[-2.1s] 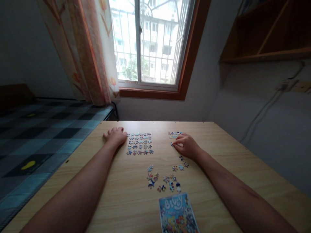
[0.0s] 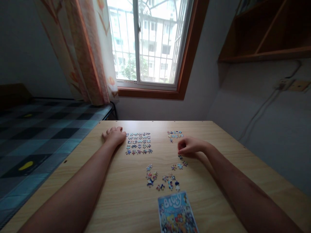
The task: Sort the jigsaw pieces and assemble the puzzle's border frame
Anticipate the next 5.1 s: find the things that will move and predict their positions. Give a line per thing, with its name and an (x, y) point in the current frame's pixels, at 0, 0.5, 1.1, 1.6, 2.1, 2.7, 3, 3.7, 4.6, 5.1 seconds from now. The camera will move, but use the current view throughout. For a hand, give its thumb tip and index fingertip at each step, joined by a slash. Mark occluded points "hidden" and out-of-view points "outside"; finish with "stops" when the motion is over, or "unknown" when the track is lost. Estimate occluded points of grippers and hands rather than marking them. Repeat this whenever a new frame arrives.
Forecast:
small jigsaw piece: (180, 157) (177, 143) (176, 142) stops
small jigsaw piece: (185, 164) (185, 164) (185, 164) (185, 164) (185, 164) (185, 163) (182, 148) (181, 143) (179, 140) (178, 140)
right hand: (179, 154)/(181, 154) (178, 143)/(179, 144) (178, 142)/(176, 141) (177, 141)/(175, 141) (177, 140)/(174, 141) (188, 165)/(189, 158) (183, 149)/(182, 149) (184, 143)/(180, 144) (180, 141)/(178, 142) (180, 140)/(178, 140)

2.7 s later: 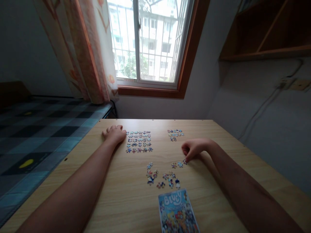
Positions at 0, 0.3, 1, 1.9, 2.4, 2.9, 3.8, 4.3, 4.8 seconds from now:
small jigsaw piece: (185, 162) (182, 147) (181, 141) (179, 139) stops
light blue jigsaw piece: (180, 164) (180, 164) (180, 164) (180, 164) (180, 164) (180, 164) (184, 138) (183, 139) (181, 138)
right hand: (188, 163)/(189, 157) (183, 147)/(182, 147) (184, 141)/(180, 143) (180, 140)/(178, 140) (180, 139)/(178, 139) (182, 163)/(188, 158) (184, 138)/(183, 139) (183, 138)/(182, 138) (180, 138)/(183, 141)

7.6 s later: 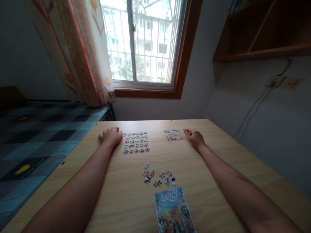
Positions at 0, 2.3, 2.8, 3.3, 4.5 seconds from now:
light blue jigsaw piece: (146, 166) (146, 166) (146, 166) (146, 166) (161, 159)
Bluey puzzle box: (174, 212) (174, 212) (174, 212) (169, 218) (167, 210)
right hand: (185, 131)/(183, 131) (185, 144)/(188, 136) (186, 144)/(188, 136) (179, 150)/(174, 146) (162, 161)/(162, 160)

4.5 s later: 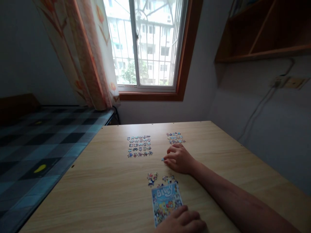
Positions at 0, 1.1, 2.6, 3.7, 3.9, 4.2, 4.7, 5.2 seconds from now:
light blue jigsaw piece: (164, 160) (173, 148) hidden (172, 147) stops
small jigsaw piece: (155, 176) (155, 176) (167, 164) hidden hidden (179, 148) (177, 147) (176, 147)
Bluey puzzle box: (169, 208) (167, 208) (169, 227) stops
left hand: outside/(202, 226) outside/(200, 227) outside outside outside outside/(193, 232) outside/(194, 230) outside/(194, 229)
right hand: (165, 162)/(164, 161) (174, 148)/(173, 150) (168, 163)/(171, 168) (176, 150)/(173, 149) (176, 149)/(172, 148) (179, 148)/(178, 149) (178, 148)/(176, 150) (176, 148)/(175, 150)

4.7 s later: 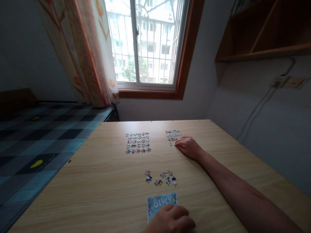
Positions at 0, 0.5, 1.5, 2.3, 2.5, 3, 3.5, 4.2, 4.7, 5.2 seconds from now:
small jigsaw piece: (148, 172) (148, 172) (165, 157) (179, 144) stops
dark blue and white jigsaw piece: (149, 179) (149, 179) (149, 179) (149, 179) (149, 179) (149, 179) (149, 179) (149, 180) (177, 155) (184, 146)
left hand: outside/(191, 225) outside/(190, 224) outside/(192, 229) outside/(194, 229) outside/(194, 228) outside/(193, 228) outside/(193, 228) outside/(193, 232) outside/(193, 231) outside/(193, 230)
right hand: (176, 145)/(174, 148) (175, 145)/(173, 147) (167, 158)/(165, 160) (180, 144)/(178, 146) (179, 144)/(178, 145) (176, 145)/(174, 145) (180, 143)/(177, 144) (155, 179)/(151, 180) (178, 156)/(178, 158) (186, 145)/(183, 147)

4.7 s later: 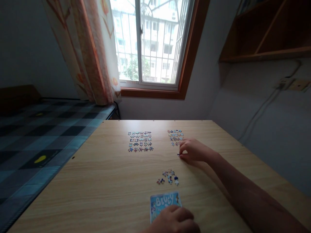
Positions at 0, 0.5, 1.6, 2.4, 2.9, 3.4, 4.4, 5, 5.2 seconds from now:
dark blue and white jigsaw piece: (179, 155) (186, 146) (184, 143) (183, 143) (183, 143) (183, 143) (183, 143) hidden hidden
small jigsaw piece: (161, 181) (161, 181) (161, 181) (163, 161) (188, 147) (187, 144) (187, 144) hidden hidden
small jigsaw piece: (165, 173) (165, 173) (165, 173) (165, 173) (165, 173) (165, 173) (168, 165) (171, 154) (172, 150)
right hand: (180, 156)/(180, 158) (188, 145)/(185, 147) (183, 142)/(181, 143) (167, 163)/(164, 165) (191, 147)/(189, 148) (189, 143)/(188, 144) (169, 165)/(167, 168) (175, 156)/(172, 159) (176, 152)/(173, 153)

